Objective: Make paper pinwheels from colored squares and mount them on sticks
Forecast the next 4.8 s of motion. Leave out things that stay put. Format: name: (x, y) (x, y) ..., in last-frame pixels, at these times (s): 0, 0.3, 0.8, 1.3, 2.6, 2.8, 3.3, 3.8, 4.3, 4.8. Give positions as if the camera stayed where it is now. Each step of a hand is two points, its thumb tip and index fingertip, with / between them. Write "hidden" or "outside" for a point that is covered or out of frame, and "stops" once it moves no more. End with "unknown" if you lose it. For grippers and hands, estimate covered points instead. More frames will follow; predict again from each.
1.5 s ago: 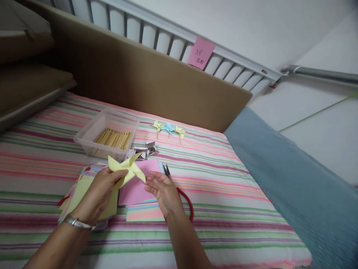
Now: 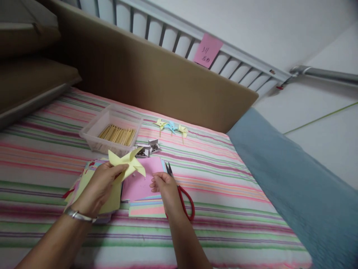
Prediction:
yellow paper pinwheel: (129, 164) (118, 160) (102, 154) (99, 152) (99, 154) (100, 155) (110, 158) (125, 160) (145, 167) (150, 175)
small metal pin: (145, 179) (145, 179) (145, 179) (130, 174) (138, 174) (136, 177) (137, 179) (147, 184) (163, 173) (155, 176)
left hand: (132, 166)/(129, 168) (121, 161)/(120, 158) (105, 156)/(104, 158) (102, 154)/(104, 153) (101, 156)/(105, 156) (101, 157)/(105, 154) (109, 159)/(112, 156) (127, 161)/(127, 161) (148, 167)/(146, 167) (156, 173)/(156, 168)
right hand: (154, 175)/(152, 176) (148, 179)/(144, 178) (133, 177)/(129, 175) (140, 178)/(134, 175) (143, 172)/(145, 178) (143, 176)/(143, 178) (146, 179)/(141, 179) (154, 185)/(148, 185) (165, 174)/(162, 174) (156, 177)/(153, 177)

